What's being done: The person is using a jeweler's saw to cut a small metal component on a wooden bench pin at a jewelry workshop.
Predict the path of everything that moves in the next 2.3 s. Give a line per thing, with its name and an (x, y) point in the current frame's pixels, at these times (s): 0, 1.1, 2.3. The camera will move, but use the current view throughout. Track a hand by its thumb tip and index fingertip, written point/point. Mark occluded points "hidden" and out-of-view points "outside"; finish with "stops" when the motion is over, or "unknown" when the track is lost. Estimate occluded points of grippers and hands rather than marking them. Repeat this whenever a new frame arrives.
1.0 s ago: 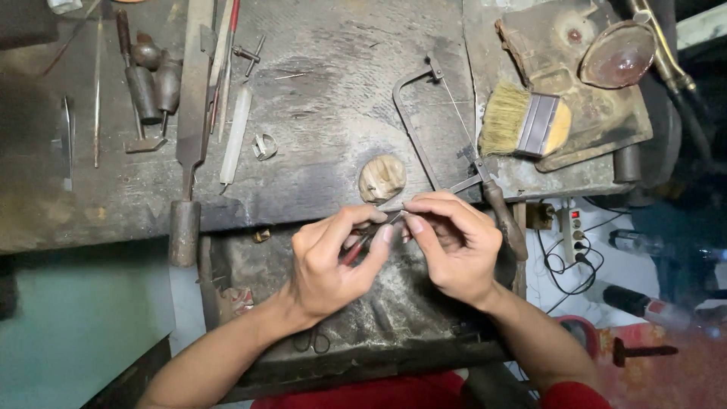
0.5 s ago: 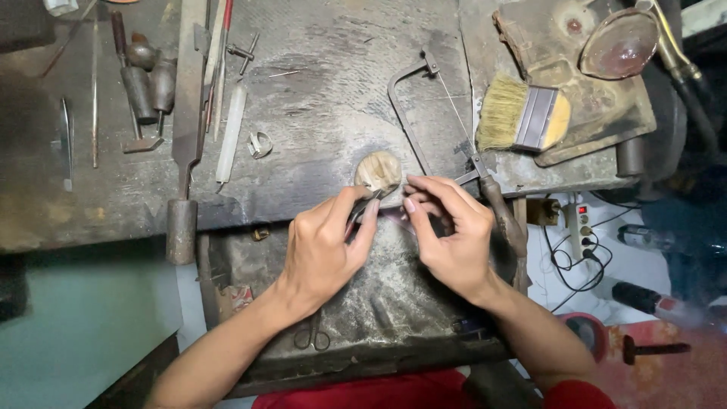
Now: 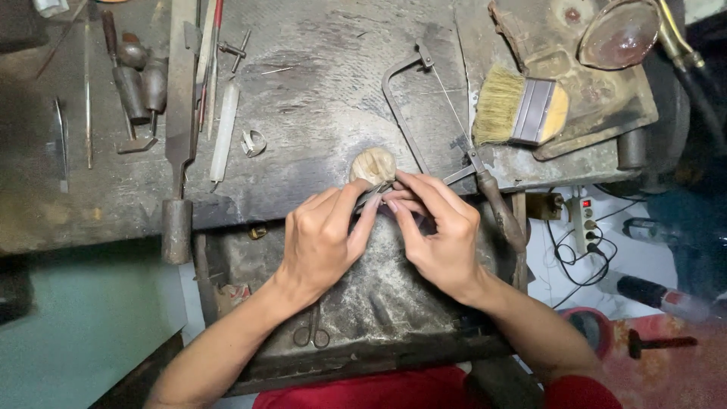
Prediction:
red-handled pliers: (365, 201) (370, 200) (359, 218)
left hand: (376, 197)/(371, 190) (376, 197)/(375, 186) (367, 215)/(367, 192)
right hand: (397, 200)/(398, 173) (392, 187)/(393, 185) (391, 226)/(394, 193)

